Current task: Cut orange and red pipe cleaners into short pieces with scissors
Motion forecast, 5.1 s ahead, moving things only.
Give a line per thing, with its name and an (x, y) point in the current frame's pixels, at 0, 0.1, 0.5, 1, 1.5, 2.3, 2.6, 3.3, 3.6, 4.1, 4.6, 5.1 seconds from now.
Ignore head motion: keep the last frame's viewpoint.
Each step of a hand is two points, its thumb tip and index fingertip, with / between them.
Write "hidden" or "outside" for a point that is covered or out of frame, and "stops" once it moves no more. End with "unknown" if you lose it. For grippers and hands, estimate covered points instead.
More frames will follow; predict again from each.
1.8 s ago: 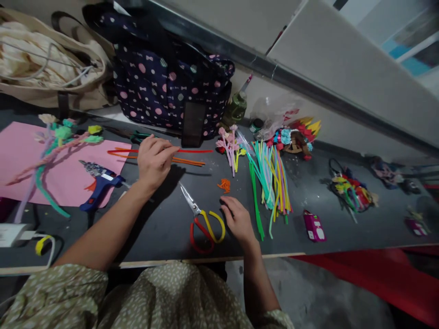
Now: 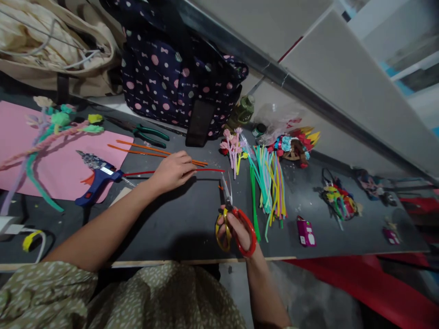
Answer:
scissors with red and yellow handles: (230, 209) (229, 210) (225, 207) (224, 206) (223, 206) (223, 204) (222, 204) (219, 203) (220, 204) (200, 209) stops
left hand: (197, 171)/(195, 173) (197, 174)/(195, 176) (197, 179)/(194, 181) (198, 181)/(195, 184) (197, 180)/(193, 184) (196, 179)/(195, 182) (194, 178)/(193, 183) (194, 179)/(192, 184) (192, 175)/(191, 179) (192, 168)/(191, 171) stops
right hand: (228, 214)/(223, 207) (227, 212)/(222, 207) (222, 209)/(218, 206) (222, 208)/(217, 206) (221, 206)/(217, 206) (219, 204)/(216, 205) (216, 204)/(214, 207) (214, 205)/(212, 206) (213, 204)/(211, 205) (197, 215)/(202, 202) (229, 165)/(227, 164) (229, 161)/(227, 161)

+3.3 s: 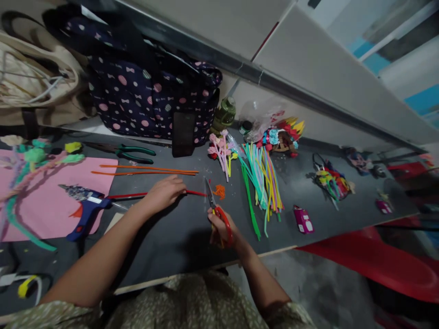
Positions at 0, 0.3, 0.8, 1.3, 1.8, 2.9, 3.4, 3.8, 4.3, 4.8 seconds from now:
scissors with red and yellow handles: (215, 211) (216, 212) (197, 220) (195, 222) (195, 222) (195, 222) (195, 222) (195, 222) (195, 220) (199, 220)
left hand: (186, 192)/(185, 197) (184, 189)/(184, 192) (181, 182)/(182, 185) (181, 183)/(181, 186) (181, 183)/(180, 186) (182, 184)/(182, 186) (183, 184)/(182, 186) stops
right hand: (210, 215)/(209, 215) (209, 214)/(208, 213) (194, 228)/(198, 212) (219, 171)/(218, 169) (220, 166)/(218, 166) (224, 197)/(222, 191) (226, 194)/(223, 189) (229, 194)/(225, 186) (196, 233)/(198, 216) (200, 233)/(203, 212)

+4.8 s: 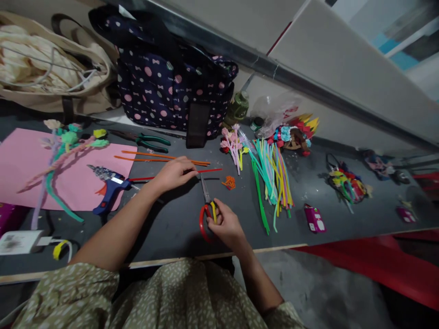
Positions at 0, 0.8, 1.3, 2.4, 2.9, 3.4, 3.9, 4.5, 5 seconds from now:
scissors with red and yellow handles: (209, 207) (233, 208) (230, 211) (232, 211) (233, 209) (232, 209) (230, 210) (227, 211) (225, 211)
red pipe cleaner: (176, 175) (178, 179) (179, 181) (185, 184) (186, 184) (183, 184) (182, 184) (181, 187) (178, 191)
left hand: (196, 173)/(194, 176) (199, 176)/(197, 179) (203, 181)/(200, 184) (206, 185)/(204, 188) (207, 187)/(205, 190) (203, 186)/(202, 188) (203, 186)/(201, 189) (202, 188)/(200, 191) (200, 192)/(197, 196)
right hand: (209, 218)/(212, 200) (228, 224)/(227, 206) (226, 210)/(223, 212) (228, 209)/(225, 215) (229, 208)/(229, 220) (226, 206)/(228, 219) (224, 208)/(223, 218) (220, 210)/(223, 220) (218, 211)/(221, 221)

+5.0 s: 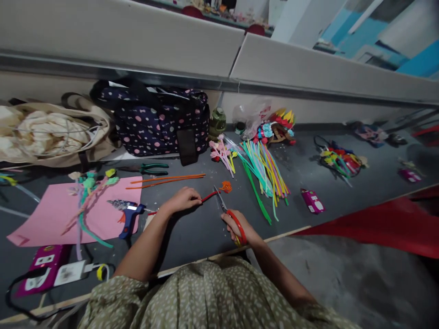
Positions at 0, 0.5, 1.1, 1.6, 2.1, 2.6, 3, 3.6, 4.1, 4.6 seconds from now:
scissors with red and yellow handles: (227, 213) (228, 214) (229, 214) (232, 184) (212, 166) (207, 170) (221, 178) (238, 190) (232, 206) (231, 205)
red pipe cleaner: (184, 205) (184, 205) (188, 197) (189, 183) (183, 186) (181, 186) (189, 195) (190, 194) stops
left hand: (202, 202)/(201, 206) (202, 200)/(200, 205) (201, 193)/(199, 197) (201, 178)/(200, 181) (196, 181)/(195, 184) (199, 188)/(198, 191) (203, 193)/(200, 196) (202, 192)/(201, 194) (205, 193)/(202, 195) (206, 193)/(203, 196)
right hand: (221, 214)/(226, 222) (221, 215)/(224, 221) (224, 215)/(226, 221) (228, 188)/(226, 187) (214, 169)/(211, 160) (210, 170)/(208, 166) (223, 180)/(219, 174) (231, 197)/(231, 191) (226, 208)/(229, 213) (225, 207)/(227, 212)

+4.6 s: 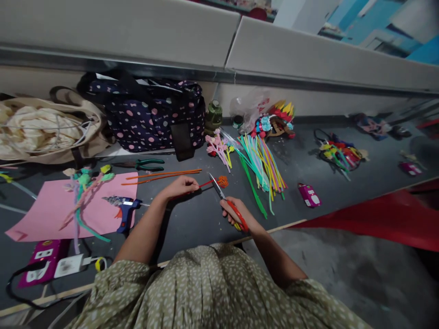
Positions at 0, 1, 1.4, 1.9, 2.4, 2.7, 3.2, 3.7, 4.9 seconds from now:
scissors with red and yellow handles: (226, 200) (226, 198) (226, 198) (225, 199) (225, 198) (224, 199) (213, 208) stops
right hand: (220, 202)/(222, 207) (220, 199)/(223, 208) (220, 198)/(223, 208) (218, 199)/(222, 207) (220, 199)/(223, 205) (219, 200)/(223, 207) (214, 212)/(217, 207) (220, 194)/(222, 192) (228, 184)/(227, 186)

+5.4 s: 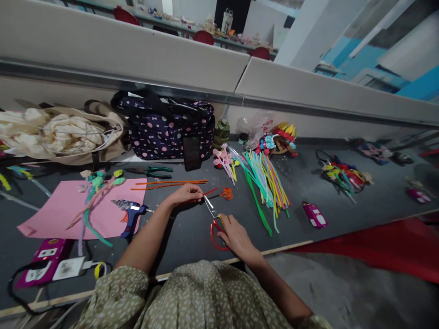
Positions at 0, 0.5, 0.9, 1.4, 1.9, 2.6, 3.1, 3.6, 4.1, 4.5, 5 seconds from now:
scissors with red and yellow handles: (215, 220) (225, 216) (237, 215) (228, 216) (228, 217) (227, 215) (227, 214) (230, 213) (229, 212) (229, 213) (232, 215)
left hand: (205, 196)/(202, 198) (204, 195)/(201, 197) (205, 196)/(201, 199) (206, 198)/(201, 200) (207, 199)/(202, 202) (208, 199)/(204, 203) (210, 199)/(205, 203) (208, 206)/(206, 205) (207, 203)/(204, 207) stops
right hand: (222, 233)/(220, 217) (225, 222)/(223, 219) (231, 225)/(230, 216) (223, 220)/(223, 216) (223, 221)/(222, 219) (222, 220)/(222, 218) (222, 219)/(221, 218) (225, 217)/(224, 219) (222, 218)/(223, 219) (222, 216)/(223, 219) (226, 224)/(224, 217)

